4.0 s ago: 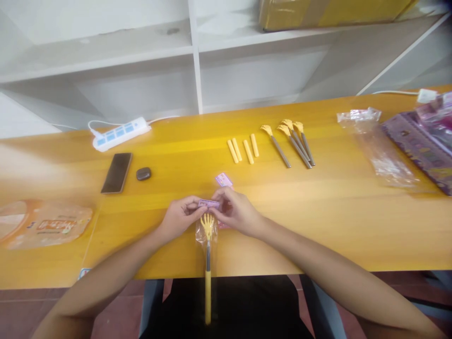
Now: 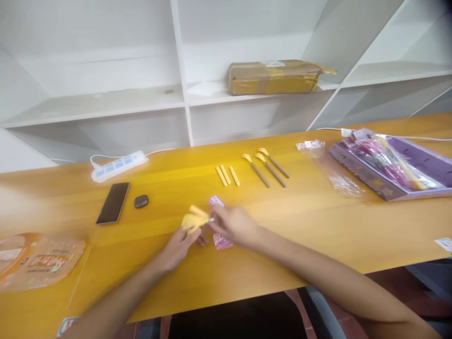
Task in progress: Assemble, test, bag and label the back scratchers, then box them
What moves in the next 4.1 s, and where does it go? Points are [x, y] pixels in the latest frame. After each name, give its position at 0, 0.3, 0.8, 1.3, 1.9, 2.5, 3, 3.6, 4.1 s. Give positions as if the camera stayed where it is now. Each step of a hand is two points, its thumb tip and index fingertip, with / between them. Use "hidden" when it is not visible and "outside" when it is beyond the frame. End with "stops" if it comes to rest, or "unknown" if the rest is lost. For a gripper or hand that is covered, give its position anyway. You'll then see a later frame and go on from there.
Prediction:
telescopic metal rod with yellow claw: [206, 221] [215, 245] [260, 203] [243, 200] [240, 202] [239, 202] [237, 203] stops
yellow handle sleeve: [198, 213] [193, 227] [203, 226] [206, 226] [205, 229] stops
right hand: [209, 217]/[213, 214] [209, 239]/[209, 235] [257, 196]/[241, 208] [238, 192]/[234, 203] [236, 194]/[232, 205] [236, 195]/[230, 207] [235, 196]/[229, 209] [235, 198]/[226, 212] [232, 200]/[221, 214]

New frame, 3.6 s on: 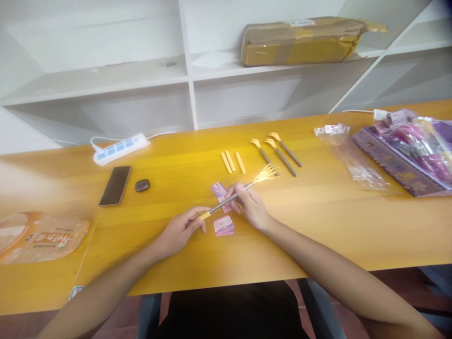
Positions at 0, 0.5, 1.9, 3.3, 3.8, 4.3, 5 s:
telescopic metal rod with yellow claw: [240, 192] [238, 195] [230, 197] [218, 202] [243, 184] [299, 181] [223, 214]
yellow handle sleeve: [202, 218] [201, 217] [202, 218] [199, 213] [183, 206] [190, 211] [200, 219]
left hand: [203, 219]/[208, 212] [203, 218]/[208, 211] [203, 218]/[202, 231] [198, 217]/[200, 217] [179, 212]/[178, 216] unknown
right hand: [237, 185]/[227, 200] [234, 187]/[222, 202] [244, 178]/[229, 191] [231, 187]/[216, 201] [303, 153]/[290, 167] [409, 156]/[434, 160] [259, 197]/[246, 211]

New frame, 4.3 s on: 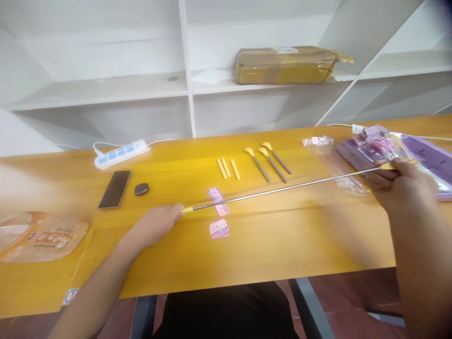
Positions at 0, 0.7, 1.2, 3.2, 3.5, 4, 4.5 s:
telescopic metal rod with yellow claw: [290, 187] [218, 216] [216, 221] [258, 199] [233, 203] [222, 216] [218, 217]
yellow handle sleeve: [187, 214] [196, 222] [194, 222] [180, 208] [189, 212] [200, 220] [196, 220]
right hand: [381, 166]/[399, 170] [251, 200]/[240, 213] [227, 214]/[216, 220] [325, 185]/[323, 188] [266, 187]/[272, 209] [237, 205]/[244, 232] [231, 209]/[228, 230]

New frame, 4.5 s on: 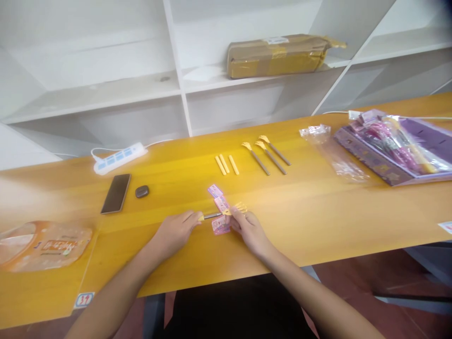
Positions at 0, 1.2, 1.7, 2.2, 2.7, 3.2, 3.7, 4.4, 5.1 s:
telescopic metal rod with yellow claw: [220, 214] [267, 182] [263, 186] [223, 203] [209, 216] [193, 196] [192, 188] [193, 195] [241, 161]
yellow handle sleeve: [198, 218] [168, 199] [165, 204] [184, 216] [189, 220] [176, 208] [178, 205] [185, 217] [239, 188]
clear plastic sleeve bag: hidden hidden hidden hidden hidden [337, 155] [342, 156] [190, 185] [163, 205]
left hand: [198, 221]/[198, 222] [164, 202]/[169, 199] [163, 206]/[167, 204] [180, 219]/[187, 214] [185, 222]/[193, 219] [176, 209]/[176, 216] [181, 206]/[183, 201] [192, 213]/[194, 218] [171, 200]/[173, 204]
right hand: [231, 205]/[230, 226] [364, 157]/[377, 171] [349, 166]/[364, 176] [253, 187]/[259, 209] [219, 209]/[220, 233] [329, 154]/[338, 152] [353, 151]/[342, 146] [207, 208]/[201, 206] [238, 171]/[232, 180]

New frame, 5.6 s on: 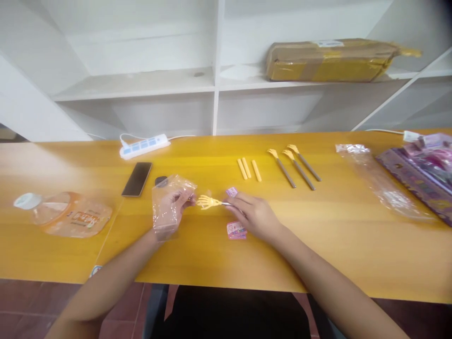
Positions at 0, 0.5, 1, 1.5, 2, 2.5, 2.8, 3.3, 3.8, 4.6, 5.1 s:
telescopic metal rod with yellow claw: [219, 203] [221, 200] [220, 203] [217, 206] [195, 194] [178, 188] [179, 187] [183, 187] [192, 193] [196, 189] [197, 185]
yellow handle sleeve: hidden hidden hidden [237, 214] [220, 204] [211, 201] [209, 204] [206, 215] stops
clear plastic sleeve bag: [172, 202] [173, 204] [174, 204] [179, 210] [169, 201] [166, 181] [168, 180] [184, 190] [197, 202] [198, 198] [197, 194]
left hand: [191, 190]/[190, 195] [195, 193]/[195, 197] [196, 194]/[197, 199] [208, 206]/[208, 206] [192, 193]/[194, 198] [191, 190]/[195, 193] [188, 189]/[196, 200] [210, 213]/[211, 228] [216, 223]/[217, 233] [211, 211]/[212, 212] [214, 218]/[212, 219]
right hand: [229, 207]/[224, 203] [230, 205]/[226, 200] [228, 208]/[223, 204] [224, 211]/[218, 207] [225, 209]/[232, 216] [225, 211]/[230, 218] [222, 216]/[227, 220] [215, 235]/[225, 222] [216, 227]/[223, 225] [220, 236]/[218, 234] [216, 226]/[219, 226]

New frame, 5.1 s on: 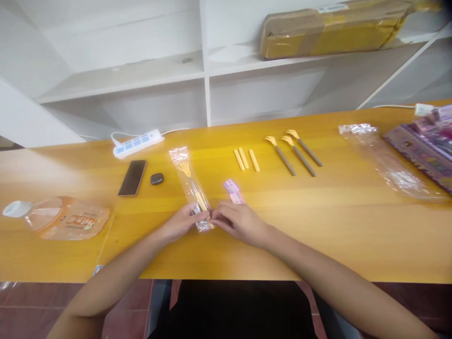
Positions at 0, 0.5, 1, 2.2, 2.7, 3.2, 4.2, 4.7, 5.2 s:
telescopic metal rod with yellow claw: [191, 181] [187, 180] [183, 181] [181, 186] [186, 200] [197, 232] [207, 247] [214, 249] [215, 250]
yellow handle sleeve: [203, 207] [203, 206] [203, 208] [207, 216] [203, 229] [206, 273] [210, 289] [213, 292] [214, 292]
clear plastic sleeve bag: [192, 190] [190, 187] [186, 185] [185, 191] [190, 207] [203, 249] [209, 260] [215, 262] [216, 263]
pink label card: [237, 199] [237, 199] [237, 199] [237, 199] [237, 199] [237, 199] [219, 212] [219, 208] [227, 191]
left hand: [209, 213]/[209, 213] [216, 225]/[213, 221] [215, 226]/[217, 219] [215, 231]/[221, 214] [177, 183]/[178, 178] [194, 194]/[192, 189] [200, 198]/[202, 201] [209, 215]/[211, 193] [210, 220]/[218, 198]
right hand: [213, 221]/[216, 221] [213, 218]/[217, 215] [212, 224]/[224, 225] [216, 222]/[221, 235] [212, 242]/[222, 245] [230, 208]/[236, 202] [226, 212]/[214, 210] [223, 209]/[216, 208] [227, 195]/[224, 192]

